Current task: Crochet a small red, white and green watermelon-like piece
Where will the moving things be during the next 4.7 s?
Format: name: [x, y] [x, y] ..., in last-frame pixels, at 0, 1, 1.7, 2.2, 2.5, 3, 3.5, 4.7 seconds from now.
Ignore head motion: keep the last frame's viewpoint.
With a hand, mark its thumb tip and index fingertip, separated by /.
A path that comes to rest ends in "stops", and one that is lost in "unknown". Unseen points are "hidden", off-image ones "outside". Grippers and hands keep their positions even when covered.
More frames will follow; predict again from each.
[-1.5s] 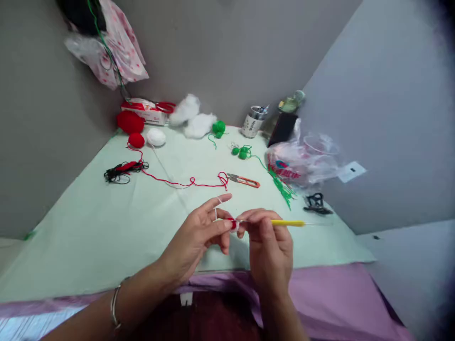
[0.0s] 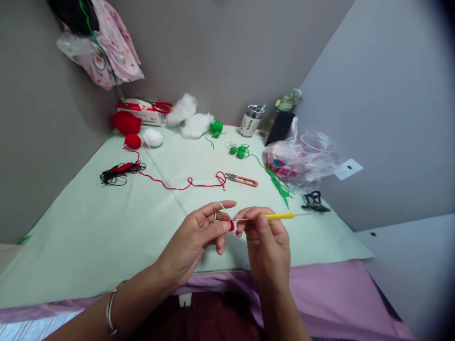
yellow-handled crochet hook: [277, 217] [263, 257] [286, 225] [285, 230] [252, 268] [278, 221] [241, 279] [279, 219]
right hand: [260, 213]/[246, 219] [243, 228]/[232, 221] [260, 219]/[244, 224] [255, 221]/[241, 224] [237, 232]/[228, 224] [253, 216]/[243, 221] [232, 237]/[221, 229] [260, 217]/[244, 221]

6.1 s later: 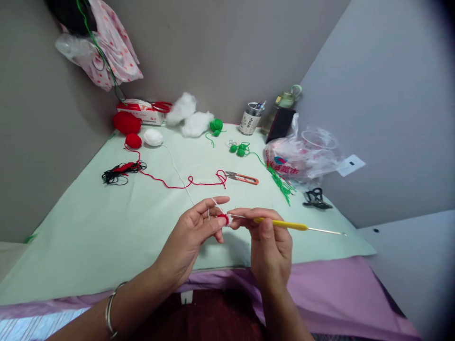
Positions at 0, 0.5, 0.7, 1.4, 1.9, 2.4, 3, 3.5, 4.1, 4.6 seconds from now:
yellow-handled crochet hook: [284, 224] [281, 219] [287, 229] [275, 237] [272, 231] [284, 237] [274, 229] [271, 227] [251, 264] [286, 227]
left hand: [232, 214]/[231, 199] [233, 216]/[231, 198] [231, 217]/[225, 193] [239, 222]/[234, 198] [235, 218]/[235, 204] [230, 216]/[231, 204] [236, 219]/[234, 200] [234, 216]/[233, 200] [237, 221]/[229, 197] [229, 215]/[232, 202]
right hand: [263, 217]/[244, 216] [264, 216]/[248, 220] [258, 222]/[242, 225] [242, 222]/[230, 219] [244, 218]/[234, 216] [252, 225]/[237, 222] [244, 217]/[233, 218] [245, 216]/[234, 217] [232, 235]/[222, 225] [261, 220]/[249, 218]

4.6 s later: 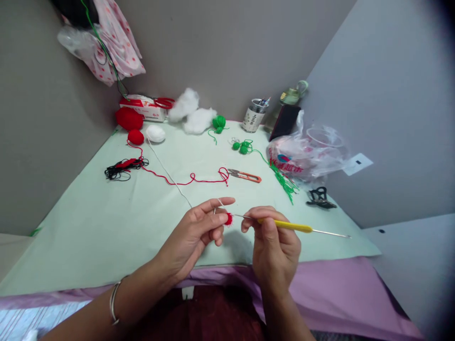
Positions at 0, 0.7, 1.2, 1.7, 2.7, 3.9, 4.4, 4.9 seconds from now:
yellow-handled crochet hook: [290, 225] [288, 220] [299, 239] [283, 243] [280, 263] [281, 226] [275, 228] [284, 226]
left hand: [232, 213]/[235, 199] [237, 217]/[235, 196] [234, 215]/[237, 201] [234, 212]/[237, 201] [237, 218]/[232, 200] [236, 215]/[237, 204] [240, 219]/[240, 207] [236, 215]/[237, 209]
right hand: [265, 218]/[252, 216] [266, 218]/[249, 222] [263, 224]/[248, 223] [251, 223]/[241, 218] [249, 238]/[234, 232] [253, 215]/[242, 216] [246, 216]/[236, 215] [254, 214]/[244, 214]

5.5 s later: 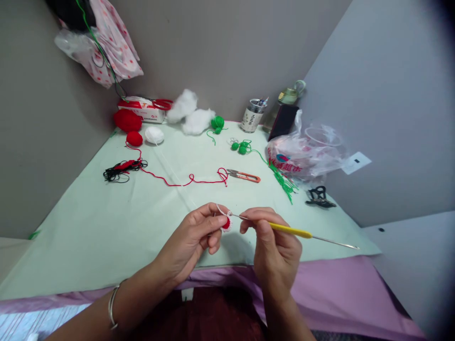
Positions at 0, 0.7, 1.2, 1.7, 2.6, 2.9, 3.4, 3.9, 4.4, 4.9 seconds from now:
yellow-handled crochet hook: [289, 230] [281, 228] [291, 235] [253, 273] [273, 228] [277, 228] [275, 230] [284, 219] [287, 239] [277, 262]
left hand: [232, 216]/[229, 215] [238, 220]/[236, 208] [233, 218]/[232, 210] [237, 218]/[237, 206] [238, 219]/[236, 204] [235, 220]/[233, 200] [238, 223]/[235, 206] [233, 218]/[232, 205] [231, 219]/[229, 206] [228, 220]/[228, 207]
right hand: [257, 218]/[246, 218] [250, 217]/[240, 218] [257, 226]/[244, 227] [237, 235]/[227, 227] [246, 218]/[236, 219] [247, 219]/[238, 219] [247, 217]/[237, 220] [261, 216]/[248, 221] [254, 227]/[239, 234] [239, 237]/[226, 232]

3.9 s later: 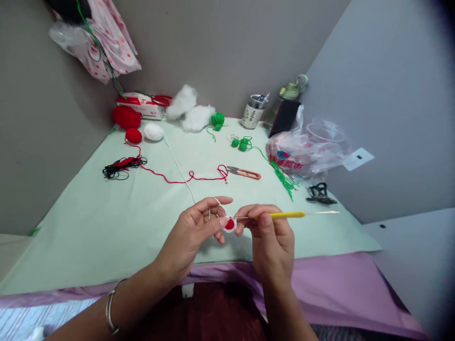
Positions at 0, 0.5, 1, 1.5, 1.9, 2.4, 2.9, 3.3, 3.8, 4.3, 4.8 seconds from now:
yellow-handled crochet hook: [285, 215] [289, 235] [277, 258] [289, 239] [281, 229] [276, 215] [277, 220] [276, 217] [292, 224] stops
small red and white crochet piece: [230, 224] [229, 221] [225, 220] [223, 218] [229, 222] [229, 225] [233, 222] [230, 223] [228, 223] [228, 224] [230, 226]
left hand: [233, 215]/[233, 202] [231, 216]/[230, 203] [228, 216]/[229, 203] [232, 212]/[232, 198] [238, 219]/[236, 198] [242, 227]/[240, 203] [238, 216]/[232, 194] [237, 217]/[234, 198] [235, 216]/[233, 206] [235, 217]/[234, 207] [235, 220]/[235, 211]
right hand: [262, 212]/[248, 217] [255, 223]/[239, 230] [239, 233]/[226, 228] [252, 223]/[240, 219] [248, 217]/[238, 219] [258, 211]/[248, 217] [250, 213]/[241, 213] [254, 212]/[244, 213] [265, 217]/[252, 219] [264, 218]/[250, 219] [265, 219]/[250, 224]

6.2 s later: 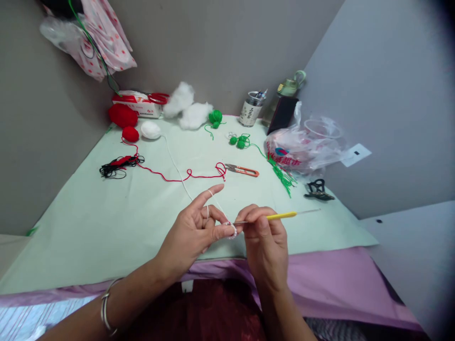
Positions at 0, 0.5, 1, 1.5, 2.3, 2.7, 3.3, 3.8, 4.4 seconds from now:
yellow-handled crochet hook: [279, 216] [277, 214] [265, 276] [285, 222] [273, 219] [265, 241] [290, 228] [288, 229] [273, 229]
small red and white crochet piece: [231, 230] [231, 224] [223, 219] [224, 219] [230, 220] [228, 223] [220, 223] [221, 224] [224, 230]
left hand: [239, 230]/[221, 184] [234, 218]/[226, 189] [229, 216]/[217, 185] [231, 212]/[227, 191] [235, 218]/[233, 200] [238, 213]/[235, 195] [230, 214]/[224, 212] [230, 213]/[224, 212] [235, 219]/[228, 192]
right hand: [259, 214]/[247, 222] [260, 210]/[248, 217] [234, 234]/[222, 227] [257, 216]/[243, 219] [244, 212]/[234, 212] [236, 219]/[225, 215] [259, 216]/[246, 212] [255, 218]/[243, 217] [239, 219]/[229, 220]

